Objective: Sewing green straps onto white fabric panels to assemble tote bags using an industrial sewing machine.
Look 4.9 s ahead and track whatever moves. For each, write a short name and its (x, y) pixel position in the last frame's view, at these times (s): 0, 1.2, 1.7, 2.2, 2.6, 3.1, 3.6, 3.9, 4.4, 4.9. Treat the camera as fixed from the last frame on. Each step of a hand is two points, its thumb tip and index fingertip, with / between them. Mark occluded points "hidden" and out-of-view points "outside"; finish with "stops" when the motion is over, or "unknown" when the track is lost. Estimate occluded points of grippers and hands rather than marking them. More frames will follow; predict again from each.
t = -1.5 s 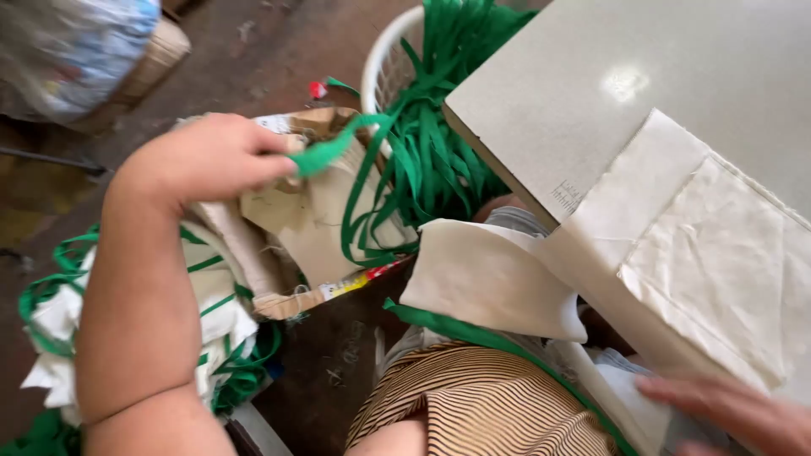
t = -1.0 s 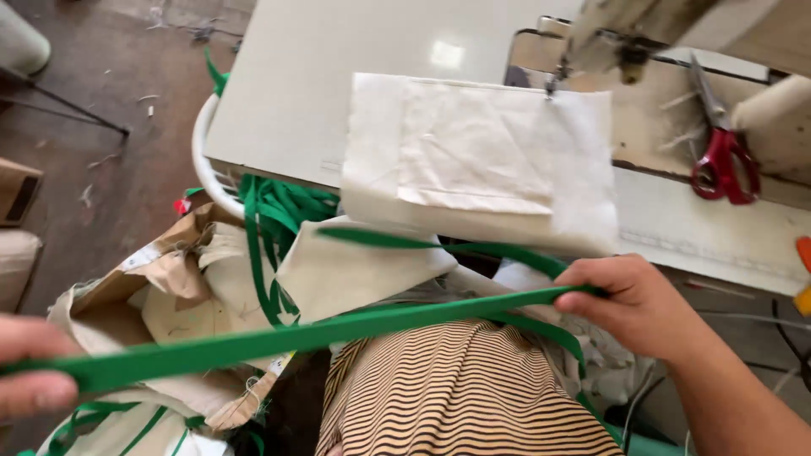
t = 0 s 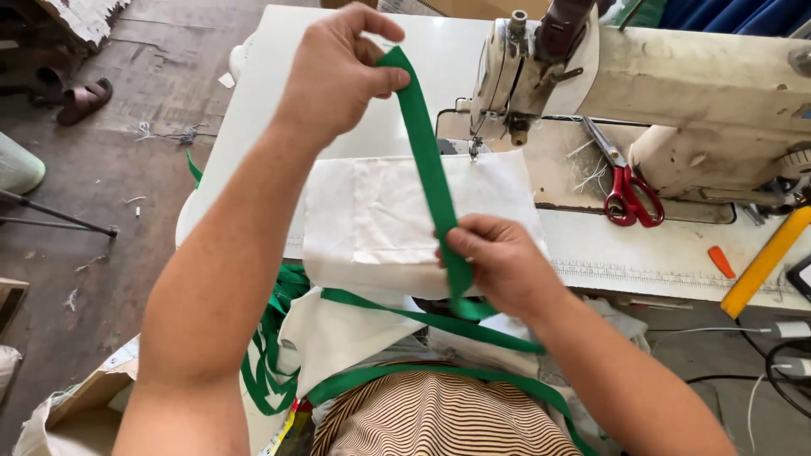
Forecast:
green strap: (437, 196) (462, 217) (467, 228) (466, 225) (463, 219) (460, 222) (461, 230) (461, 226) (465, 212) (465, 222)
white fabric panel with pocket: (412, 222) (401, 220) (399, 221) (399, 219) (396, 214) (398, 211) (398, 210) (401, 207) (403, 206) (405, 202)
left hand: (408, 80)/(401, 45) (453, 171)/(463, 146) (462, 173)/(468, 164) (466, 198)/(468, 173) (466, 191)/(466, 167) (466, 197)/(462, 164) (468, 210)/(465, 169) (468, 206)/(466, 167) (464, 263)/(452, 242) (452, 215)/(450, 195)
right hand: (452, 238)/(440, 232) (466, 236)/(457, 220) (470, 237)/(464, 217) (468, 247)/(465, 207) (488, 256)/(475, 209) unknown

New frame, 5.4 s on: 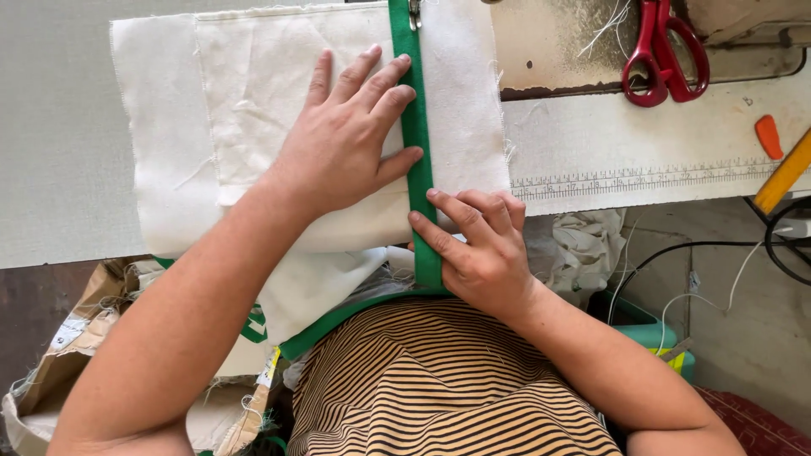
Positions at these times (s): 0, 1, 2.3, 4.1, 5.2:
green strap: (419, 158) (415, 108) (452, 95) hidden (496, 89)
white fabric panel with pocket: (317, 137) (309, 101) (338, 101) hidden (324, 107)
red-handled scissors: (656, 28) (656, 28) (669, 39) (634, 70) (670, 85)
left hand: (422, 151)/(408, 97) (423, 127)/(406, 47) outside unknown
right hand: (422, 233)/(412, 215) (425, 190)/(423, 142) (676, 77)/(687, 56) (644, 58)/(618, 110) (503, 123)/(503, 100)

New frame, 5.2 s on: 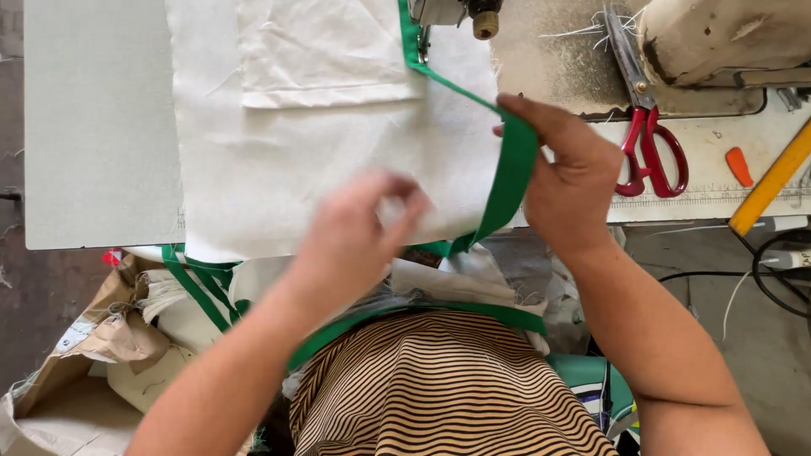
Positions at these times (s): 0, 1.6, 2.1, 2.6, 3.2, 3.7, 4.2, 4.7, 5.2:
green strap: (482, 104) (415, 92) (402, 63) (409, 99) (416, 139) (418, 127) (413, 103) (408, 64) (394, 33)
white fabric panel with pocket: (336, 114) (323, 93) (316, 58) (321, 64) (328, 71) (332, 67) (323, 50) (315, 10) outside
left hand: (425, 206)/(426, 203) (423, 145)/(405, 88) (406, 64)/(392, 23) unknown
right hand: (489, 134)/(487, 112) (424, 212)/(422, 154) (422, 168)/(420, 109) (459, 209)/(450, 185) (426, 271)/(412, 274) (448, 234)/(448, 209) (421, 217)/(422, 172) (414, 166)/(419, 123) (429, 172)/(427, 128)

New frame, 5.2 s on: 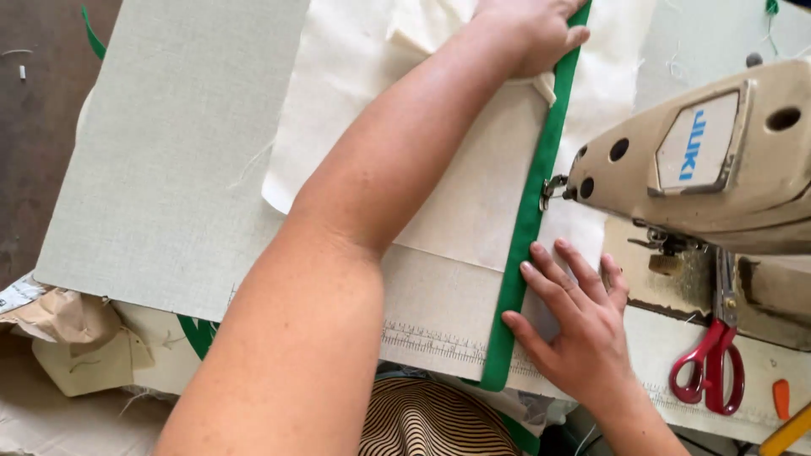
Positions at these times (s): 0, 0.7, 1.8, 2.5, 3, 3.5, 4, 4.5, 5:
green strap: (537, 184) (533, 190) (547, 170) (555, 233) (547, 209) (535, 233) (539, 230) (532, 216) (534, 232)
white fabric panel with pocket: (463, 95) (455, 81) (464, 85) (480, 124) (470, 112) (485, 134) (485, 134) (485, 134) (496, 137)
yellow ruler: (788, 433) (788, 433) (788, 433) (788, 433) (788, 433) (788, 433) (788, 433) outside outside
left hand: (591, 31)/outside (535, 104)/(558, 95) (589, 46)/outside (512, 43)/(498, 52) (499, 84)/(493, 77) (265, 190)/(173, 114) (531, 349)/(554, 266) (525, 349)/(540, 265) (545, 226)/(547, 145)
right hand: (509, 315)/(523, 271) (493, 275)/(539, 244) (509, 259)/(521, 219) (501, 292)/(522, 246) (493, 285)/(516, 238) (539, 429)/(513, 407) (742, 451)/(731, 428) (783, 428)/(764, 429) (762, 414)/(754, 411)

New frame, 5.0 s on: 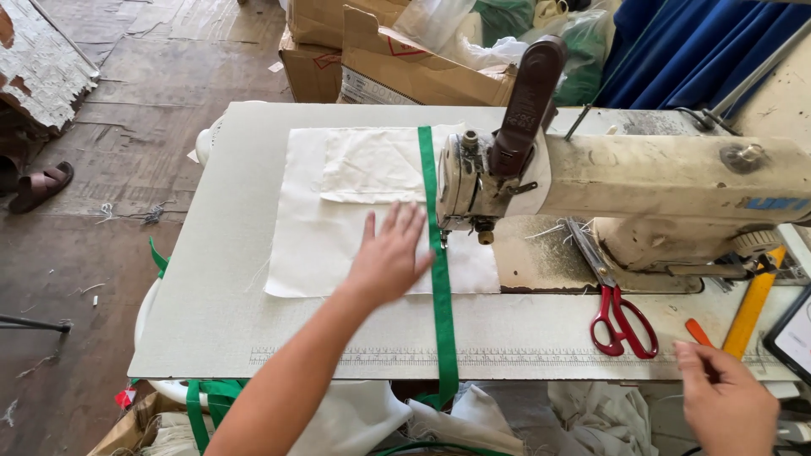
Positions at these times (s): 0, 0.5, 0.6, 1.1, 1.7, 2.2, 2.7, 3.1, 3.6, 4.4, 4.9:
white fabric panel with pocket: (383, 209) (382, 205) (381, 203) (382, 198) (383, 195) (384, 196) (387, 198) (387, 196) (391, 200) (395, 234) (395, 234)
yellow ruler: (754, 304) (754, 304) (754, 304) (754, 304) (754, 304) (754, 304) (754, 304) (754, 304) (754, 304) (768, 359) (457, 326)
left hand: (438, 252)/(425, 209) (444, 188)/(446, 161) (444, 188)/(444, 160) (444, 162)/(441, 141) (445, 158)/(443, 136) (441, 156)/(443, 132) (432, 155)/(443, 130) (435, 149)/(442, 127) (424, 164)/(435, 124) (421, 316)/(401, 249) (445, 328)/(440, 267)
right hand: (682, 348)/(687, 353) (446, 343)/(449, 293) (435, 347)/(438, 298) (432, 350)/(436, 297) (433, 349)/(436, 299) (434, 348)/(436, 300) (434, 348)/(435, 300) (434, 348)/(436, 299) (434, 353)/(437, 308) (765, 430)/(775, 419) (421, 446)/(427, 428)

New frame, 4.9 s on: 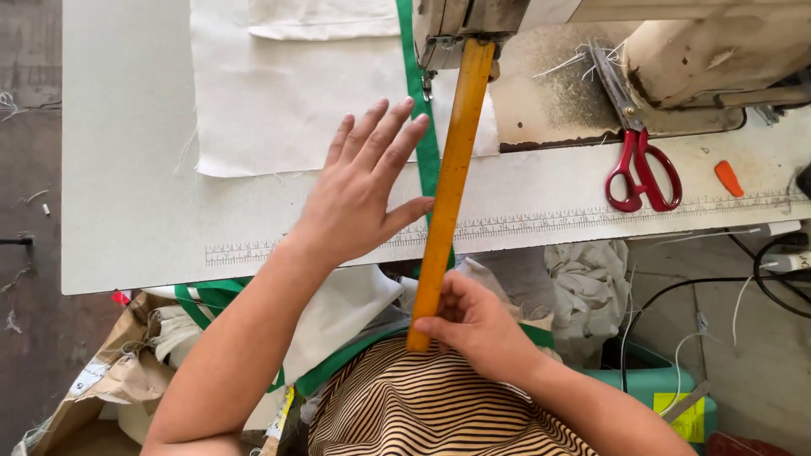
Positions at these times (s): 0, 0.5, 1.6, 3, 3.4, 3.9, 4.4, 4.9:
yellow ruler: (451, 196) (371, 184) (408, 210) (422, 223) (420, 225) (403, 226) (401, 222) (404, 219)
orange tailor's chalk: (729, 177) (729, 177) (729, 177) (729, 177) (728, 174) (417, 109) stops
left hand: (435, 200)/(424, 121) (362, 161)/(390, 142) (408, 175)/(401, 125) (417, 203)/(421, 155) stops
right hand: (416, 323)/(421, 305) (456, 245)/(458, 226) (431, 251)/(431, 222) (566, 205)/(576, 173) (722, 177)/(735, 182) (427, 110)/(425, 107) (429, 105)/(422, 104) (434, 107)/(426, 105)

